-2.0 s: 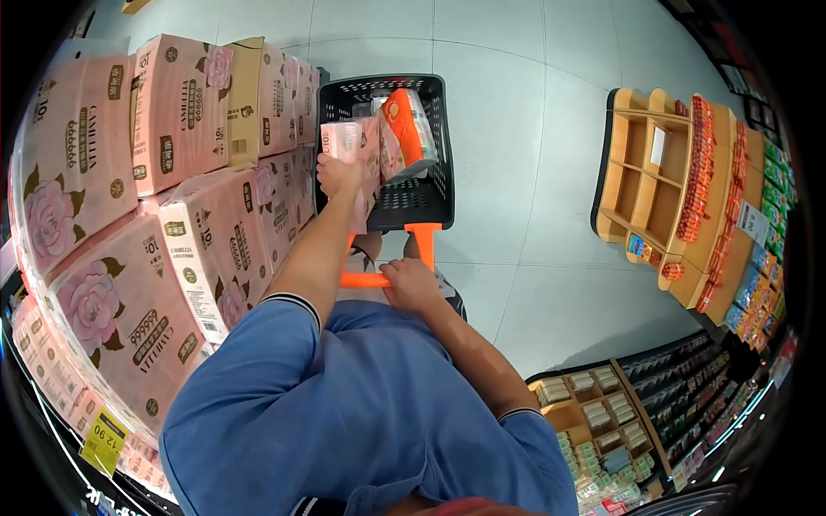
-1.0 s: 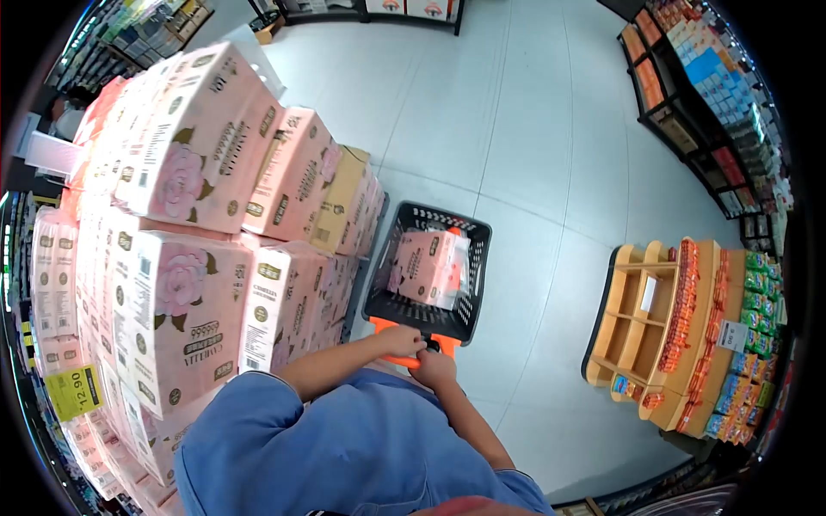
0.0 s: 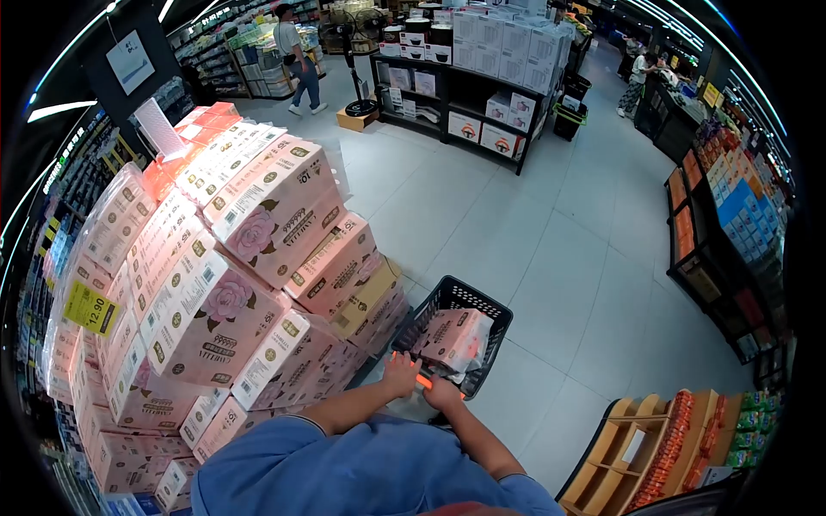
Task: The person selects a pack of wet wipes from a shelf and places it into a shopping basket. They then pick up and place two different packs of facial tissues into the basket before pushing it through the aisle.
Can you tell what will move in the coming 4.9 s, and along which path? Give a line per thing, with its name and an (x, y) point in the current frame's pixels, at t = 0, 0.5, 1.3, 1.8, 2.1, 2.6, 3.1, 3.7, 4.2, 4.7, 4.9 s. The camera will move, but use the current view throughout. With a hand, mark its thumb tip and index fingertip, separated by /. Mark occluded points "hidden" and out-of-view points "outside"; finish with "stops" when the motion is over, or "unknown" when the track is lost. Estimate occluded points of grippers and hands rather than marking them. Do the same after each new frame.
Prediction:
black wheeled shopping basket with orange handle: (452, 338) (469, 318) (461, 261) (457, 246) (457, 226) (447, 202) (444, 197) (426, 190) (409, 183) (407, 177) (408, 174)
pink floral facial tissue pack: (452, 337) (469, 316) (451, 261) (449, 245) (452, 227) (448, 203) (446, 198) (423, 191) (405, 187) (405, 181) (407, 176)
left hand: (409, 380)/(417, 360) (425, 362)/(431, 338) (458, 326)/(472, 312) (472, 300)/(480, 289) (473, 277)/(475, 264) (461, 250)/(459, 232) (461, 245)/(457, 224) (448, 228)/(450, 214) (436, 215)/(436, 203) (431, 208)/(431, 196) (430, 208)/(425, 196)
right hand: (426, 391)/(432, 383) (455, 370)/(454, 363) (493, 318)/(494, 316) (501, 293)/(502, 293) (496, 263)/(494, 262) (483, 234)/(480, 233) (481, 227)/(476, 224) (470, 212)/(465, 210) (459, 203)/(455, 202) (454, 198)/(450, 197) (449, 196)/(445, 195)

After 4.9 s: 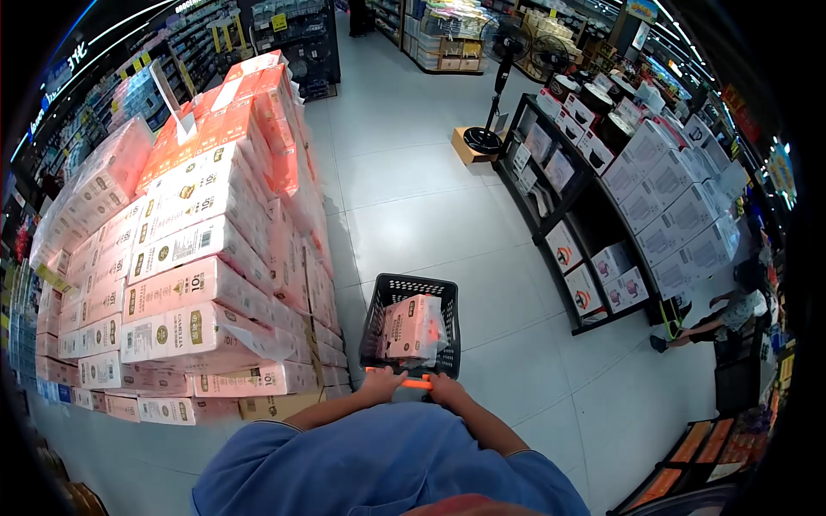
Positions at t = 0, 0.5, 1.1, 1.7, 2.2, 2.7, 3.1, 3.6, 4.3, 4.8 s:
black wheeled shopping basket with orange handle: (413, 325) (425, 301) (418, 270) (406, 223) (415, 202) (417, 175) (405, 158) (384, 149) (381, 131) (376, 117)
pink floral facial tissue pack: (410, 328) (426, 304) (418, 272) (402, 227) (413, 203) (417, 176) (404, 160) (380, 152) (377, 133) (376, 118)
left hand: (392, 394)/(404, 372) (399, 361)/(396, 337) (408, 331)/(402, 308) (405, 277)/(408, 262) (411, 254)/(413, 236) (417, 223)/(411, 202) (417, 204)/(413, 181) (405, 169)/(405, 174) (391, 148)/(389, 157) (382, 133)/(376, 139)
right hand: (429, 391)/(431, 380) (440, 359)/(435, 349) (443, 325)/(437, 317) (422, 277)/(424, 271) (422, 252)/(425, 228) (430, 216)/(426, 203) (421, 187)/(424, 180) (413, 172)/(419, 173) (401, 153)/(409, 157) (387, 131)/(395, 135)

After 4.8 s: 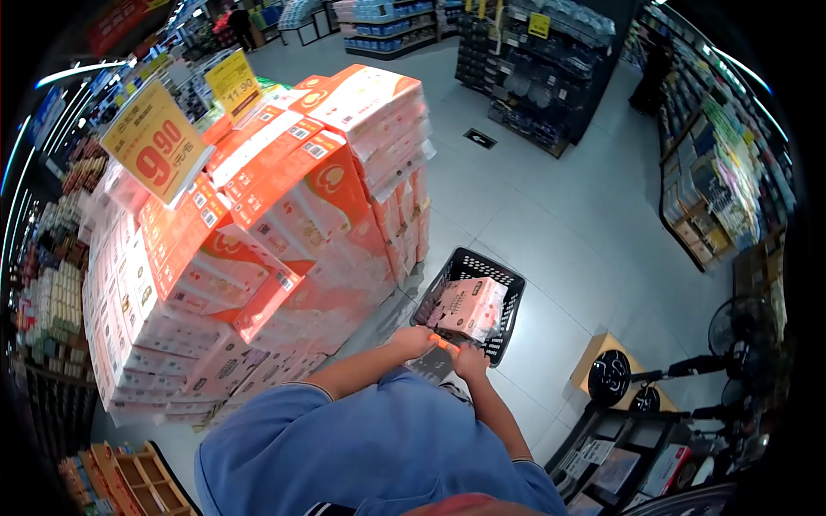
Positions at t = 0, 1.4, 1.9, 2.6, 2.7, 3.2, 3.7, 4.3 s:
black wheeled shopping basket with orange handle: (470, 307) (487, 203) (495, 172) (475, 141) (470, 139) (453, 123) (445, 110) (429, 93)
pink floral facial tissue pack: (469, 307) (476, 204) (491, 174) (472, 143) (466, 142) (449, 127) (443, 113) (429, 96)
left hand: (435, 346)/(429, 339) (482, 251)/(475, 248) (500, 207)/(488, 210) (497, 191)/(485, 170) (491, 185)/(482, 166) (478, 154)/(469, 142) (468, 133)/(453, 126) (461, 114)/(443, 107)
right hand: (448, 347)/(462, 352) (495, 252)/(511, 249) (508, 206)/(517, 203) (500, 165)/(507, 166) (498, 163)/(505, 164) (483, 146)/(488, 146) (470, 126)/(474, 127) (455, 105)/(457, 105)

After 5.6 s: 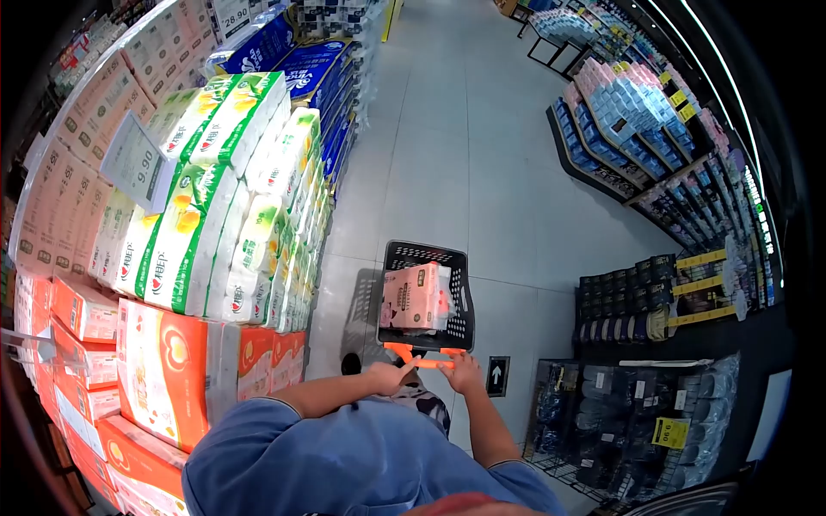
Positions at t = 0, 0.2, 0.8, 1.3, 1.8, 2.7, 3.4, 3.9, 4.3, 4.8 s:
black wheeled shopping basket with orange handle: (426, 295) (432, 280) (443, 223) (429, 174) (427, 153) (438, 107) (424, 86) (421, 81) (427, 71) (441, 61)
pink floral facial tissue pack: (413, 297) (421, 283) (438, 227) (421, 176) (417, 154) (435, 108) (419, 88) (416, 84) (422, 75) (443, 61)
left hand: (398, 386)/(416, 356) (404, 367)/(419, 335) (429, 301)/(419, 263) (422, 249)/(421, 215) (407, 213)/(405, 195) (399, 156)/(390, 157) (385, 138)/(380, 141) (363, 139)/(356, 145) (378, 118)/(375, 122) (439, 78)/(432, 72)
right hand: (439, 364)/(452, 355) (441, 341)/(456, 334) (445, 271)/(457, 269) (444, 223)/(455, 224) (438, 195)/(451, 197) (439, 129)/(447, 135) (437, 105)/(444, 110) (439, 97)/(447, 101) (439, 86)/(447, 90) (445, 76)/(447, 78)

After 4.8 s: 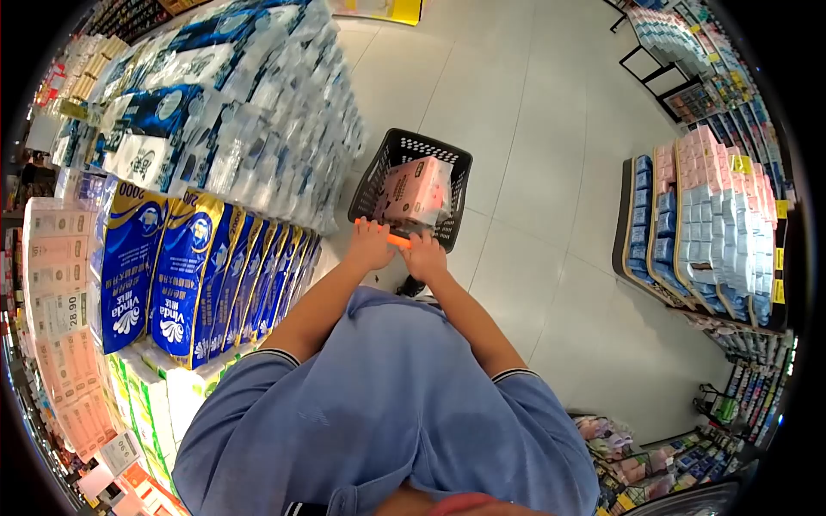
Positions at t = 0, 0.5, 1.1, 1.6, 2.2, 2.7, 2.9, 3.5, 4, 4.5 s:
black wheeled shopping basket with orange handle: (413, 188) (427, 160) (424, 104) (425, 78) (428, 53) (417, 38) (408, 34) (383, 18) (373, 7) outside
pink floral facial tissue pack: (416, 190) (430, 162) (422, 107) (420, 81) (429, 54) (420, 40) (409, 36) (381, 21) (371, 9) outside
left hand: (390, 252)/(385, 225) (398, 223)/(396, 198) (411, 172)/(415, 145) (421, 145)/(424, 122) (439, 105)/(431, 90) (436, 77)/(424, 67) (424, 67)/(415, 54) (409, 44)/(403, 35) (401, 26)/(393, 19) (401, 20)/(387, 17)
right hand: (401, 249)/(413, 236) (416, 216)/(426, 210) (432, 161)/(444, 153) (444, 128)/(453, 123) (455, 89)/(456, 86) (465, 71)/(455, 56) (452, 67)/(448, 54) (435, 42)/(433, 33) (424, 20)/(421, 14) (416, 10)/(410, 9)

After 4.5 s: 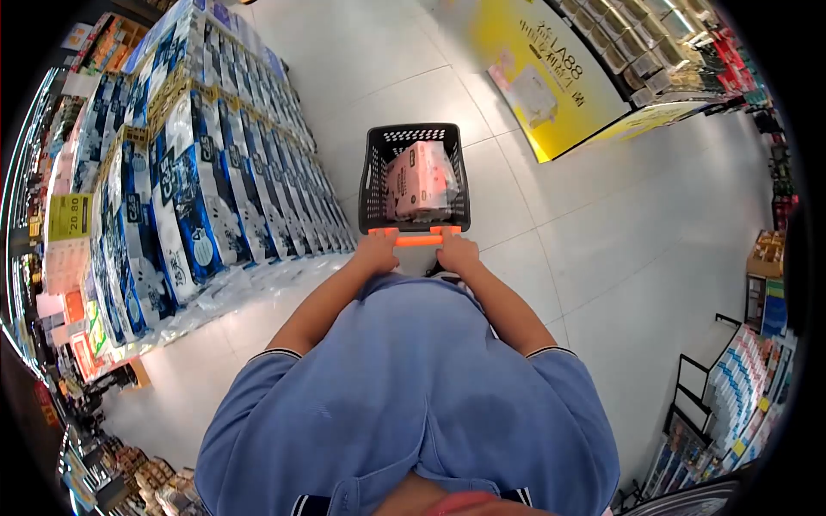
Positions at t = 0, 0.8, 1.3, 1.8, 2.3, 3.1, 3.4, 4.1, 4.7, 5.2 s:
black wheeled shopping basket with orange handle: (414, 179) (411, 120) (389, 100) (380, 68) (379, 42) (356, 13) (348, 12) outside outside outside
pink floral facial tissue pack: (418, 181) (414, 122) (382, 103) (374, 73) (380, 44) (354, 16) (344, 15) outside outside outside
left hand: (395, 263)/(397, 232) (398, 184)/(391, 165) (402, 154)/(406, 139) (406, 107)/(411, 95) (394, 77)/(394, 69) (361, 39)/(365, 33) (360, 31)/(367, 25) (349, 8)/(353, 4) outside outside
right hand: (439, 253)/(445, 236) (424, 194)/(449, 169) (435, 151)/(454, 139) (435, 98)/(450, 86) (426, 63)/(430, 59) (386, 31)/(389, 30) (389, 23)/(389, 24) outside/(373, 2) outside outside

